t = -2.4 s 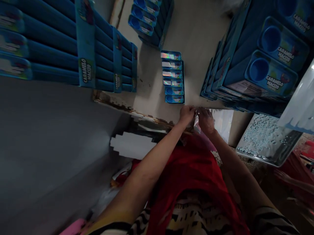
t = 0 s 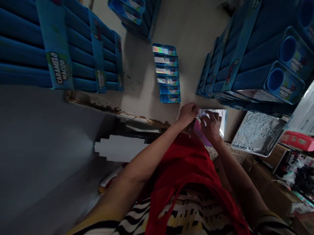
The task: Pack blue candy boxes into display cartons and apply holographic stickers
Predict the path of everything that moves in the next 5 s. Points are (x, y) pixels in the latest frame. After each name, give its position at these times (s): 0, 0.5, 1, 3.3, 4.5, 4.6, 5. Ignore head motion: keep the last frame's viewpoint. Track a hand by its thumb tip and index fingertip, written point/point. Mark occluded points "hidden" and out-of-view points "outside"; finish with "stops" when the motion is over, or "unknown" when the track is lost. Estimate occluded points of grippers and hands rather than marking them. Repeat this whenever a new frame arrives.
holographic sticker strip: hidden hidden (201, 123) hidden (169, 90) stops
left hand: (197, 109)/(198, 112) (195, 107)/(196, 110) (195, 99)/(197, 100) (160, 94)/(157, 94) (203, 124)/(197, 125) (204, 124)/(198, 125) (207, 126)/(202, 127)
right hand: (202, 120)/(200, 120) (203, 120)/(202, 120) (203, 125)/(202, 128) unknown

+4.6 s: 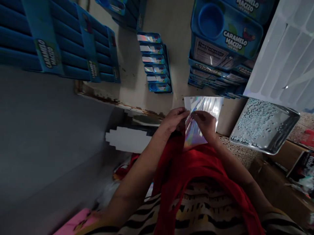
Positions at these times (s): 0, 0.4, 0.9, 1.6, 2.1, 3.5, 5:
holographic sticker sheet: (202, 119) (200, 121) (197, 123) (195, 122) (195, 121) (196, 114) (195, 116)
holographic sticker strip: hidden hidden hidden hidden hidden (208, 113) (155, 103)
left hand: (192, 113)/(188, 115) (194, 114)/(191, 116) (192, 115)/(191, 115) (190, 112)/(191, 112) (190, 110)/(192, 109) (183, 100)/(182, 102) (139, 103)/(136, 106)
right hand: (193, 114)/(193, 113) (193, 115)/(193, 114) (191, 115)/(191, 115) (190, 113)/(190, 113) (190, 112)/(190, 112) (210, 113)/(210, 114) (167, 114)/(170, 101)

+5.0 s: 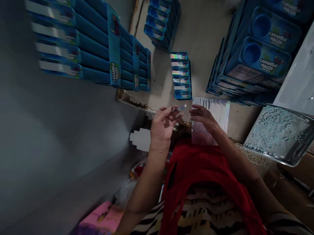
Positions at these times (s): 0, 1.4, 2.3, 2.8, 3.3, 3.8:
holographic sticker strip: (182, 108) (179, 97) (182, 96) stops
left hand: (170, 108)/(167, 111) (168, 92)/(166, 96) (169, 92)/(169, 96) (174, 93)/(173, 97) (178, 96)/(173, 96) (173, 86)/(173, 92)
right hand: (191, 118)/(192, 107) (180, 92)/(181, 97) (182, 92)/(184, 96) (184, 93)/(193, 94) (185, 93)/(192, 92) (183, 91)/(193, 92)

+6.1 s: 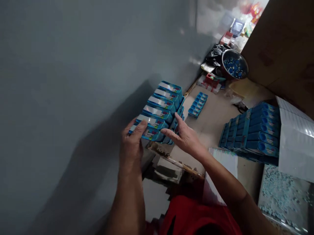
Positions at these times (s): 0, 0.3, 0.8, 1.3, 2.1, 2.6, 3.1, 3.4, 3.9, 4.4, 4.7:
display carton of blue candy boxes: (158, 112) (168, 133) stops
display carton of blue candy boxes: (198, 105) (198, 105) (198, 117) (199, 129) (201, 129) stops
holographic sticker strip: (149, 120) (126, 127) stops
holographic sticker strip: (141, 131) (124, 141) stops
right hand: (160, 130)/(174, 113) (185, 150)/(188, 141) (222, 180)/(220, 178) (220, 178)/(223, 165) (224, 180)/(225, 170) (216, 159)/(213, 156) (217, 157)/(217, 159) (213, 162)/(211, 157) (216, 168)/(211, 161) (217, 170)/(212, 162) (216, 167)/(214, 164)

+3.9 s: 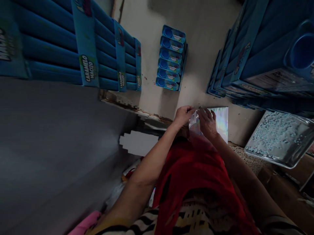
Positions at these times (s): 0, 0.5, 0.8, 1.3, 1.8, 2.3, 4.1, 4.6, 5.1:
holographic sticker sheet: (209, 129) (209, 128) (210, 128) (210, 127) (210, 125) (207, 124) (203, 126) stops
holographic sticker strip: hidden hidden hidden hidden hidden (197, 116) (170, 31) stops
holographic sticker strip: hidden hidden hidden hidden hidden (201, 128) (178, 46) (179, 49) (173, 31)
left hand: (194, 110)/(195, 112) (195, 109)/(194, 112) (195, 110)/(196, 112) (196, 109)/(197, 110) (196, 108)/(197, 110) (194, 97)/(193, 97) unknown
right hand: (201, 120)/(196, 111) (202, 121)/(197, 113) (202, 118)/(199, 115) (202, 118)/(201, 115) (202, 120)/(202, 120) (198, 116)/(203, 121) (181, 35)/(183, 41) (179, 33)/(188, 39) outside/(186, 16)

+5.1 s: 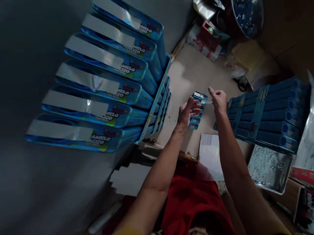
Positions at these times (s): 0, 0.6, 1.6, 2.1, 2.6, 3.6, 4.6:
holographic sticker strip: (207, 102) (195, 102) stops
right hand: (207, 84)/(213, 94) (199, 99)/(206, 99) (198, 99)/(205, 98) (212, 152)/(212, 146) (215, 150)/(215, 143) (210, 146)/(210, 137) (225, 152)/(225, 153)

